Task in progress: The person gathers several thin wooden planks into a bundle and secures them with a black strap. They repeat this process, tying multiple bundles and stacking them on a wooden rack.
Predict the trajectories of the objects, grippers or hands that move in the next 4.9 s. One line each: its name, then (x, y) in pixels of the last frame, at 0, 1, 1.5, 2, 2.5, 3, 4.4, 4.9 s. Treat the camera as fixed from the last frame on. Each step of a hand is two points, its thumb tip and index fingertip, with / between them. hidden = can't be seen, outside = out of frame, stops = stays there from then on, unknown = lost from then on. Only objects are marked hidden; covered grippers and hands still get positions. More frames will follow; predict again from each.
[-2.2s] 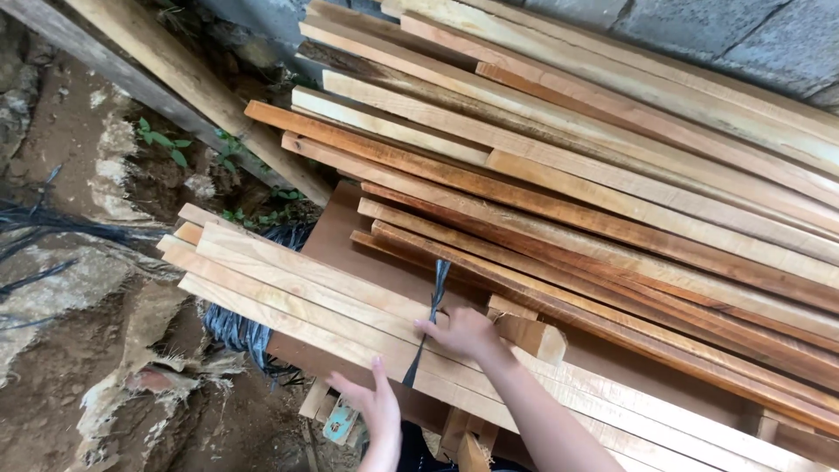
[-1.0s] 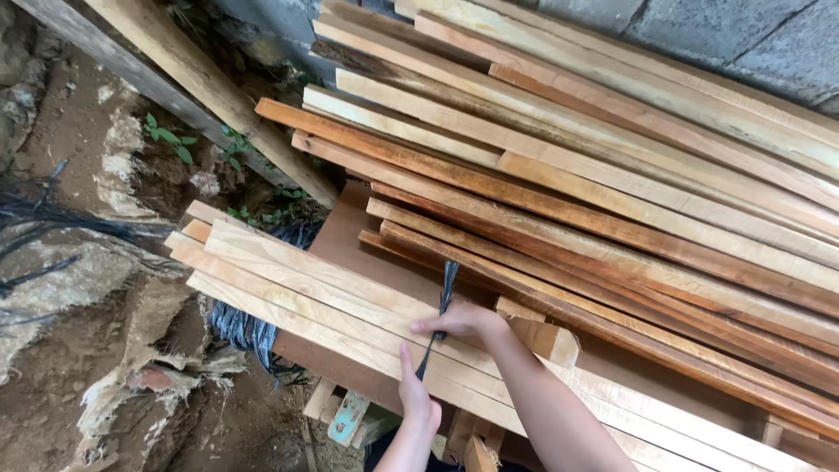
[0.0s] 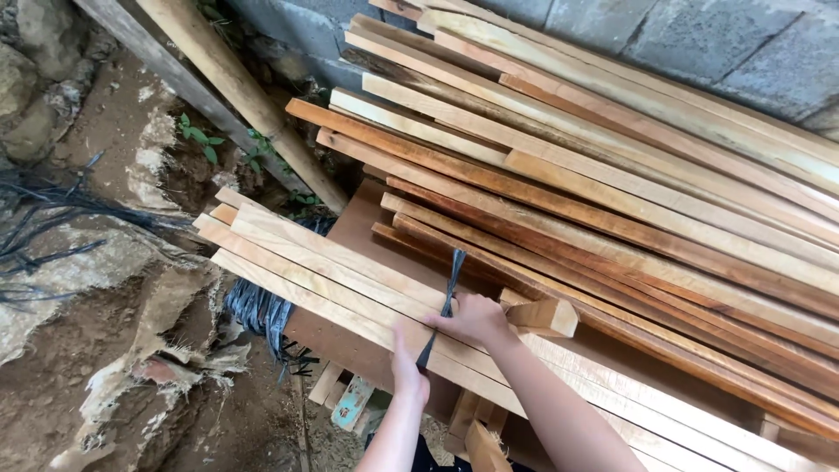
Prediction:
bundle of pale wooden planks: (531, 378) (517, 385) (522, 374) (505, 348) (472, 322) (472, 322) (524, 363) (561, 386)
black strap: hidden hidden hidden hidden (294, 317) (306, 308) (513, 370) (504, 380)
left hand: (397, 326)/(406, 327) (382, 327)/(392, 337) (391, 322)/(387, 336) (378, 335)/(371, 314) (279, 311)/(282, 305) (293, 313)/(297, 300) (445, 358)/(444, 333) (461, 371)/(458, 324)
right hand: (423, 322)/(464, 314) (423, 322)/(438, 318) (419, 323)/(455, 304) (386, 322)/(396, 301) (311, 305)/(324, 302) (325, 301)/(320, 307) (556, 384)/(558, 376) (572, 411)/(575, 386)

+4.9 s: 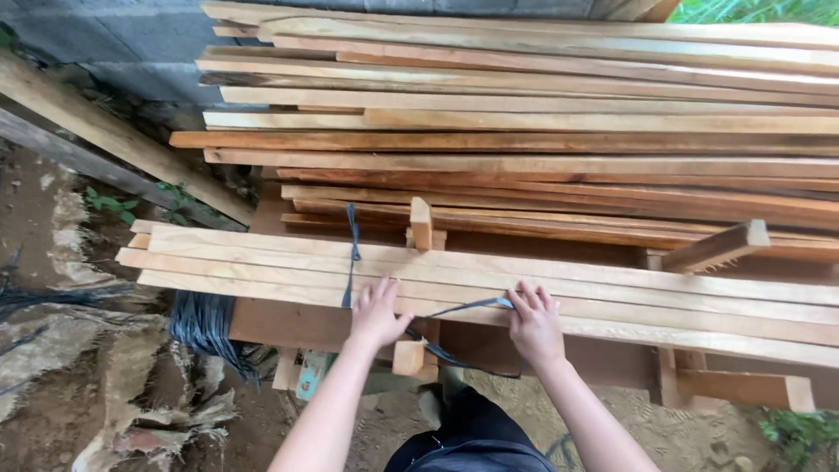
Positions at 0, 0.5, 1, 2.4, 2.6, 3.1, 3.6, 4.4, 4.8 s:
bundle of pale wooden planks: (492, 291) (554, 306) (554, 306) (684, 322) (687, 318) (642, 311) (630, 308) (572, 311) (620, 304)
black strap: (452, 311) (526, 298) (596, 331) (586, 355) (596, 343) (601, 353) (608, 359) (593, 376) (600, 384)
left hand: (410, 316)/(396, 279) (521, 319)/(505, 277) (588, 363)/(599, 295) (646, 295)/(601, 303) (656, 291)/(613, 299) (624, 360)/(631, 277) (595, 334)/(627, 282) (613, 358)/(634, 283) (615, 358)/(634, 283)
right hand: (516, 311)/(511, 290) (576, 306)/(562, 302) (625, 352)/(622, 373) (658, 351)/(632, 346) (673, 352)/(634, 343) (678, 335)/(633, 333) (679, 331)/(642, 333) (596, 392)/(597, 379) (602, 378)/(590, 379)

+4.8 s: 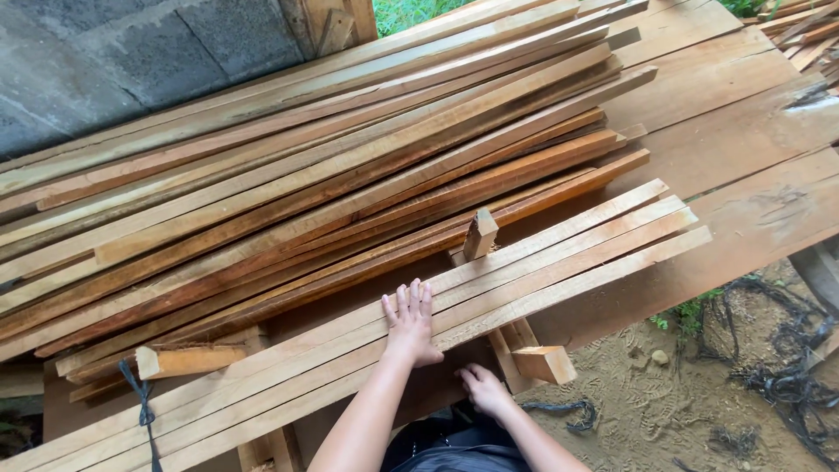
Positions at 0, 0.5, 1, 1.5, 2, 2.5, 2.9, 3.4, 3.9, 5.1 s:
black strap: (461, 378) (460, 365) (445, 325) (430, 283) (414, 242) (427, 243) (426, 252) (431, 255) (429, 265) (420, 262)
left hand: (439, 359)/(423, 284) (444, 297)/(421, 278) (434, 282)/(424, 291) (430, 288)/(432, 298) (433, 250)/(435, 243) (434, 249)/(436, 248) (433, 258)/(437, 258) (434, 261)/(433, 265) (403, 254)/(416, 267) (430, 270)/(434, 275)
right hand: (459, 372)/(453, 377) (457, 353)/(452, 346) (453, 342)/(459, 333) (447, 352)/(458, 343) (453, 361)/(456, 353) (462, 354)/(466, 367) (454, 320)/(442, 331) (442, 288)/(437, 275) (432, 277)/(428, 276) (435, 266)/(428, 270)

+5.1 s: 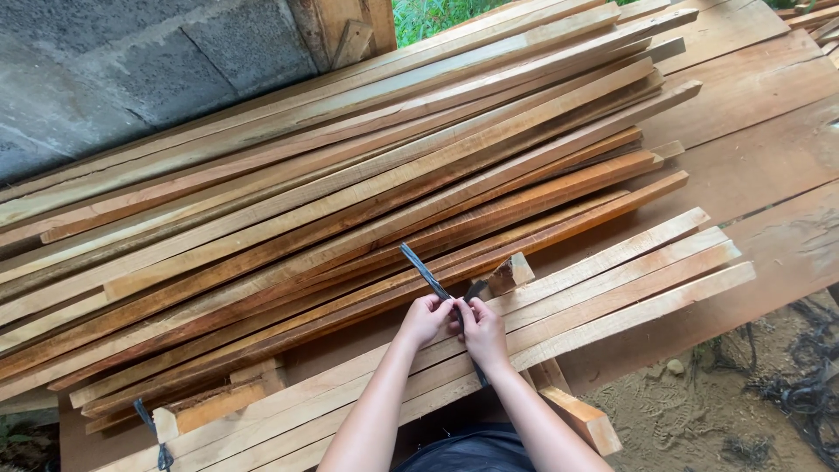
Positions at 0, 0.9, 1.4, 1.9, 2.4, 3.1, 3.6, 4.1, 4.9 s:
black strap: (443, 295) (446, 303) (453, 323) (447, 297) (453, 310) (456, 316) stops
left hand: (452, 301)/(457, 306) (456, 308)/(457, 312) (453, 307)/(451, 314) (450, 294)/(456, 303) (444, 287)/(452, 302) (451, 286)/(455, 299) (443, 286)/(450, 299) (453, 297)/(445, 292) (458, 403)/(444, 326)
right hand: (462, 304)/(454, 306) (463, 322)/(463, 311) (457, 327)/(450, 326) (457, 311)/(455, 306) (471, 333)/(464, 329) (464, 333)/(457, 332) (470, 344)/(464, 336) (466, 345)/(460, 334) (465, 340)/(461, 336)

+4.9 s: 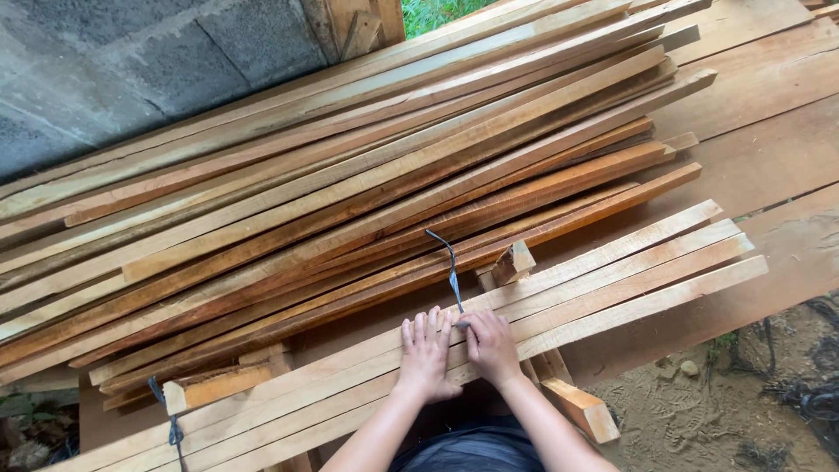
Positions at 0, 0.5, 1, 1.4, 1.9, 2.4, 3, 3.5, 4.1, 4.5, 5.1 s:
bundle of pale wooden planks: (406, 363) (406, 363) (406, 363) (406, 363) (406, 363) (406, 363) (417, 351) (432, 339) (424, 346) stops
black strap: (459, 304) (456, 295) (453, 293) (455, 309) (458, 310) (457, 303) (464, 324) (467, 318) (467, 321) (458, 320) (453, 296)
left hand: (457, 389)/(445, 313) (460, 295)/(459, 302) (457, 279)/(461, 298) (447, 278)/(453, 290) (446, 278)/(452, 295) (461, 389)/(441, 311) (471, 334)/(443, 303) (476, 322)/(455, 311) (460, 296)/(455, 309) (453, 288)/(458, 303) (455, 282)/(459, 295)
right hand: (464, 327)/(461, 323) (461, 327)/(461, 320) (462, 320)/(459, 320) (465, 327)/(459, 322) (467, 334)/(462, 326) (464, 331)/(460, 323) (499, 347)/(490, 364) (501, 332)/(487, 337) (472, 365)/(481, 365) (456, 343)/(465, 346) (461, 304)/(453, 307)

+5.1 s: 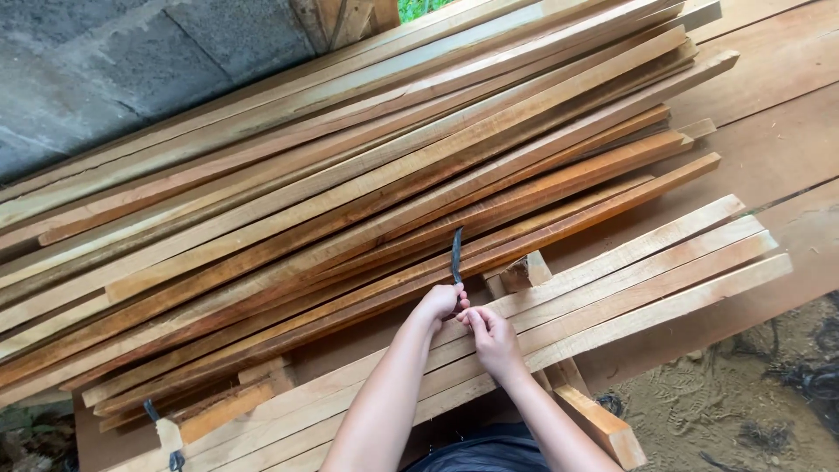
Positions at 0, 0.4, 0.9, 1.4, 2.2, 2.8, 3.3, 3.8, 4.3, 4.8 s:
black strap: (460, 299) (463, 311) (463, 307) (449, 283) (468, 301) (470, 297) (480, 296) (475, 308) (473, 308) (470, 300)
left hand: (461, 282)/(465, 295) (458, 286)/(462, 293) (456, 280)/(462, 289) (452, 280)/(460, 284) (446, 309)/(446, 304) (460, 304)/(463, 303) (465, 305)/(464, 307) (465, 308)/(466, 308) (468, 300)/(467, 308) (465, 291)/(468, 300)
right hand: (471, 312)/(462, 314) (476, 328)/(471, 334) (471, 321)/(469, 326) (461, 298)/(460, 298) (460, 297)/(463, 304) (458, 301)/(469, 298) (470, 305)/(471, 305) (470, 311)/(469, 322) (457, 318)/(474, 326) (469, 309)/(475, 316)

